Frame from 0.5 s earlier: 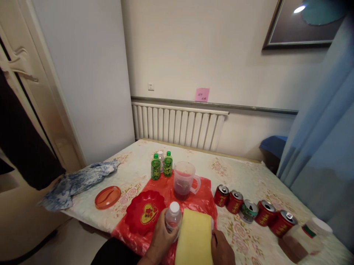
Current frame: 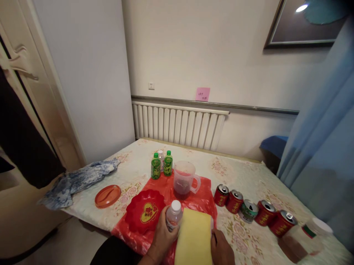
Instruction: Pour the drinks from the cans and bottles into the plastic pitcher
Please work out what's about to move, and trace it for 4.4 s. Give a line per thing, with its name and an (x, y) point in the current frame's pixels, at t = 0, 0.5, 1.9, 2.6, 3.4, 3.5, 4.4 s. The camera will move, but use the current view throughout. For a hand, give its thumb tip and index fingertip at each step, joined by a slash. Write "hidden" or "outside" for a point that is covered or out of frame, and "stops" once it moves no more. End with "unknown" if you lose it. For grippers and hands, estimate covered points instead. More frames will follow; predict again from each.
clear plastic bottle with white label: (174, 220) (174, 221) (174, 223) (179, 234) (182, 244) (182, 245) hidden
white bottle cap: (176, 205) (176, 206) (176, 205) (187, 217) (196, 232) (197, 234) (203, 232)
left hand: (177, 223)/(170, 207) (176, 228)/(169, 210) (176, 234)/(169, 216) (177, 251)/(175, 224) (177, 261)/(180, 234) (179, 260)/(179, 235) unknown
right hand: (214, 235)/(210, 233) (214, 234)/(210, 234) (213, 235)/(210, 233) (200, 221)/(198, 212) (194, 239)/(192, 229) (196, 241)/(192, 233) (202, 236)/(201, 229)

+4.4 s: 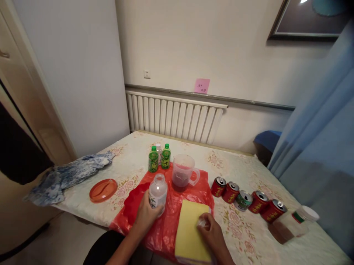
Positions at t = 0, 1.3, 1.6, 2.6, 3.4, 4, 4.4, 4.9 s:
white bottle cap: (202, 222) (194, 212) stops
translucent plastic pitcher: (183, 172) (183, 172) (183, 172) (183, 170) (175, 169) stops
right hand: (201, 226)/(200, 220) (193, 208)/(196, 198) (194, 177)/(199, 173) (188, 158)/(193, 165) (170, 155)/(180, 158) (167, 155)/(175, 157) stops

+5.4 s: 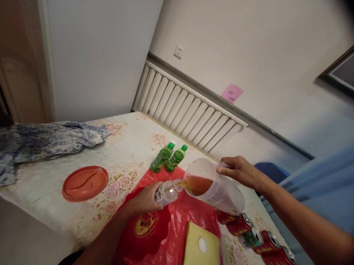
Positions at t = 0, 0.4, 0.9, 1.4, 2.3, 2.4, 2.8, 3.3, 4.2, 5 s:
white bottle cap: (202, 244) (202, 244) (202, 244) (202, 244) (202, 244) (202, 244) (202, 245) (192, 189) (179, 185) (181, 185)
translucent plastic pitcher: (212, 187) (212, 187) (211, 187) (206, 188) (196, 185) stops
left hand: (162, 206)/(169, 189) (162, 206)/(168, 190) (162, 205)/(168, 190) (160, 205)/(167, 187) (160, 203)/(168, 182) (161, 204)/(168, 182) (161, 206)/(170, 185) (163, 208)/(171, 187) (160, 210)/(169, 192) (166, 215)/(175, 191)

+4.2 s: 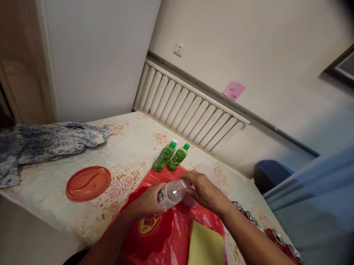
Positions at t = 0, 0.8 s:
left hand: (164, 209)/(172, 191) (169, 214)/(178, 190)
right hand: (185, 190)/(179, 186) (173, 209)/(177, 187)

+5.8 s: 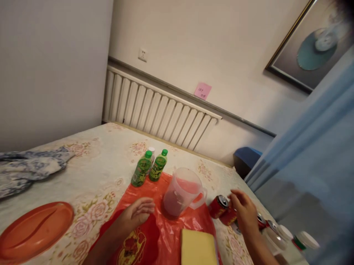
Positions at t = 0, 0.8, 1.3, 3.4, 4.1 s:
translucent plastic pitcher: (181, 193) (181, 193) (181, 193) (186, 191) (194, 192)
green plastic bottle: (158, 166) (157, 170) (146, 186) hidden (144, 209)
green bottle cap: (165, 152) (164, 157) (157, 165) outside outside
left hand: (150, 212)/(152, 202) (143, 211)/(145, 201) (143, 205)/(132, 183) unknown
right hand: (232, 195)/(231, 192) (160, 159)/(162, 156) (156, 170)/(154, 166) (201, 180)/(206, 190) (205, 173)/(212, 178)

